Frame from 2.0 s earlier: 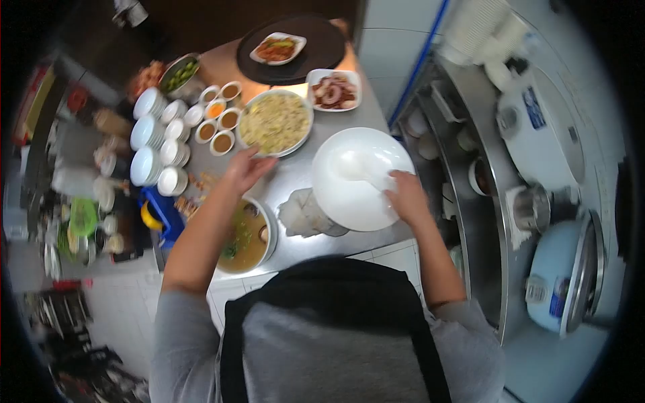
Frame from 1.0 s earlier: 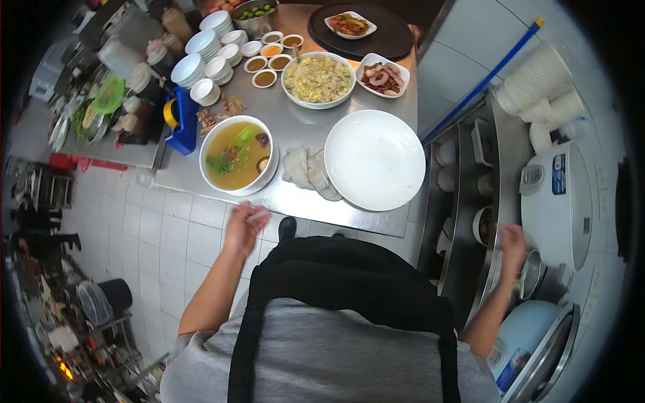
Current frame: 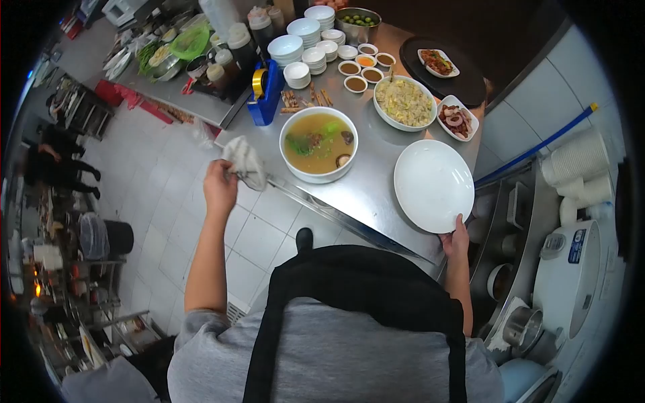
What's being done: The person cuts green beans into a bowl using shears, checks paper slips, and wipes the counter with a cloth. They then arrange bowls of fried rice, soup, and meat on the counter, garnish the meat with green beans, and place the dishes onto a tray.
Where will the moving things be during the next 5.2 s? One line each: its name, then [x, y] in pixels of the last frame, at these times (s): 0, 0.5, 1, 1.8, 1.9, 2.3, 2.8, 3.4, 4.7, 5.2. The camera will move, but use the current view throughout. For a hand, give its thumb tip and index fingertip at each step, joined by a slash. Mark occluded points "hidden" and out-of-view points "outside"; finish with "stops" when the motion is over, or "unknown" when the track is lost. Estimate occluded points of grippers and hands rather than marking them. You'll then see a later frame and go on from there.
large white plate: [433, 186] [394, 161] [221, 130] [198, 114] [197, 113] [207, 108] [219, 122] [251, 152] [315, 77] [366, 5]
gray-white wiping cloth: [245, 162] [251, 137] stops
white bowl of soup with saucer: [319, 144] [319, 144] [319, 144] [322, 143] [321, 143] [338, 147] [397, 162] [436, 161] [446, 157] [446, 157]
left hand: [237, 175]/[232, 164] [261, 130]/[277, 122] [162, 146]/[185, 134] [157, 142]/[174, 137] [163, 141]/[172, 131] [164, 133]/[179, 129] [173, 154]/[189, 141] [203, 189]/[218, 174] [199, 127]/[218, 123] [181, 132]/[195, 131]
right hand: [460, 213]/[452, 212] [446, 204]/[437, 197] [268, 132]/[271, 126] [348, 162]/[350, 164] [349, 162]/[349, 164] [365, 162]/[369, 167] [425, 172]/[422, 173] [464, 165]/[459, 166] [340, 103]/[339, 97] [360, 15]/[364, 14]

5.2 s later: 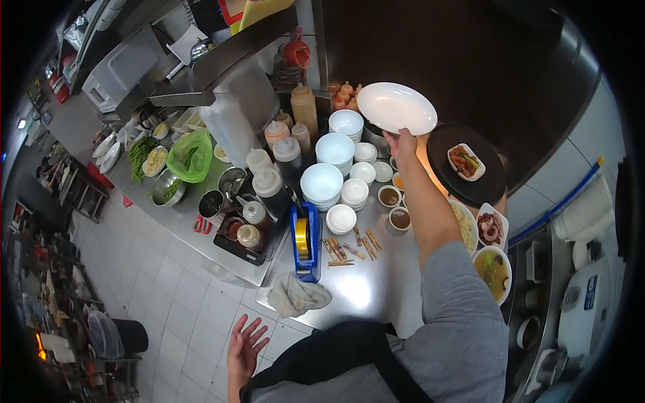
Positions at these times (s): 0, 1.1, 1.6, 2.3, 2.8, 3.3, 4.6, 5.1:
gray-white wiping cloth: [297, 295] [316, 317] [380, 318] [364, 275] [489, 354] [492, 335] [493, 325] [465, 334]
left hand: [239, 332]/[246, 316] [308, 348]/[307, 331] [263, 345]/[258, 325] [269, 346]/[255, 325] [293, 352]/[285, 328] [444, 298]/[445, 295] [459, 345]/[473, 319] [444, 308]/[455, 288]
right hand: [399, 129]/[399, 124] [318, 312]/[318, 294] [380, 341]/[384, 327] [356, 304]/[360, 285] [481, 354]/[489, 344] [498, 340]/[505, 328] [485, 321]/[492, 307] [462, 324]/[474, 314]

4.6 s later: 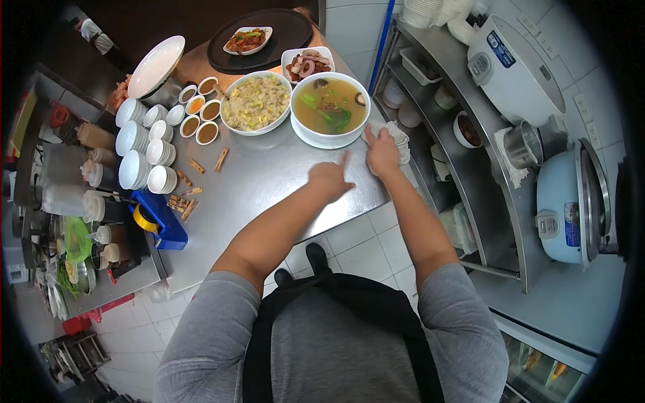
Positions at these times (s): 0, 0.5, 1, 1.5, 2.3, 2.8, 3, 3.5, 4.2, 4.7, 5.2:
gray-white wiping cloth: [396, 144] [370, 174] [297, 160] [258, 160] [388, 191] [226, 192] [224, 177] [228, 203] [188, 335] [166, 273] [166, 273]
wooden clothespin: [222, 159] [222, 159] [222, 159] [197, 149] [196, 167] [196, 167] [196, 167] [196, 167] hidden hidden hidden
left hand: [356, 190]/[349, 154] [297, 169]/[295, 143] [226, 217]/[216, 193] [204, 182]/[206, 168] [180, 281]/[175, 261] [162, 344]/[150, 330] [160, 363]/[147, 350] [141, 373]/[129, 362] [141, 372]/[129, 364] [219, 359]/[218, 356] [186, 350]/[186, 348]
right hand: [372, 147]/[368, 128] [341, 167]/[348, 149] [286, 157]/[286, 141] [235, 176]/[230, 157] [396, 176]/[385, 162] [222, 177]/[206, 166] [230, 198]/[216, 191] [214, 196]/[209, 188] [179, 324]/[169, 326] [85, 289]/[86, 284] unknown

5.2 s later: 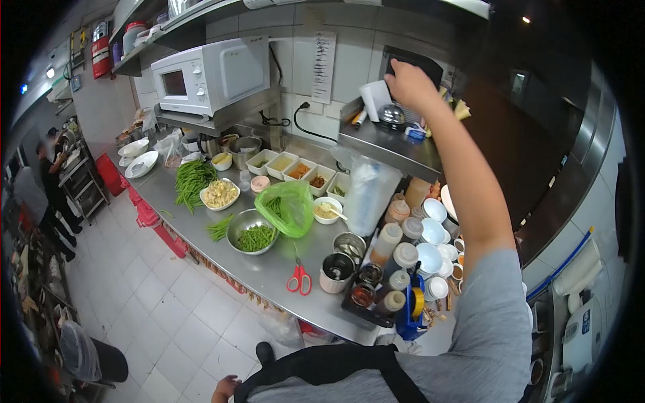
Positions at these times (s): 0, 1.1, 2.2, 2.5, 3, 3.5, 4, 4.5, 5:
printed paper order slip: hidden hidden [269, 271] [269, 271] [269, 271] [255, 230] [376, 6] outside outside

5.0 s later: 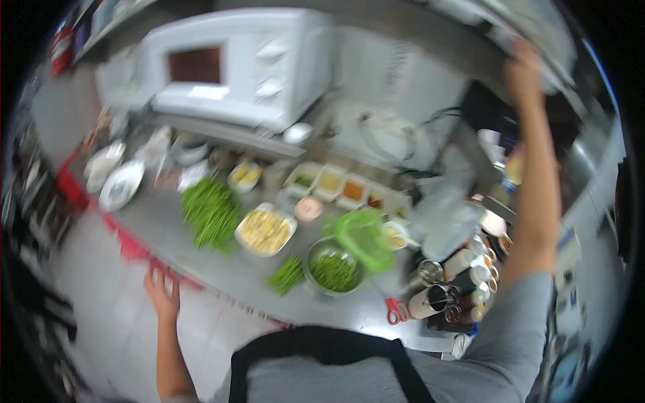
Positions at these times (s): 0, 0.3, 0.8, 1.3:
left hand: [175, 281]/[164, 267] [174, 257]/[173, 245] [195, 229]/[192, 226] [291, 286]/[283, 263]
right hand: [515, 57]/[512, 37] [548, 68]/[545, 46] [555, 269]/[565, 249] [361, 298]/[356, 290]

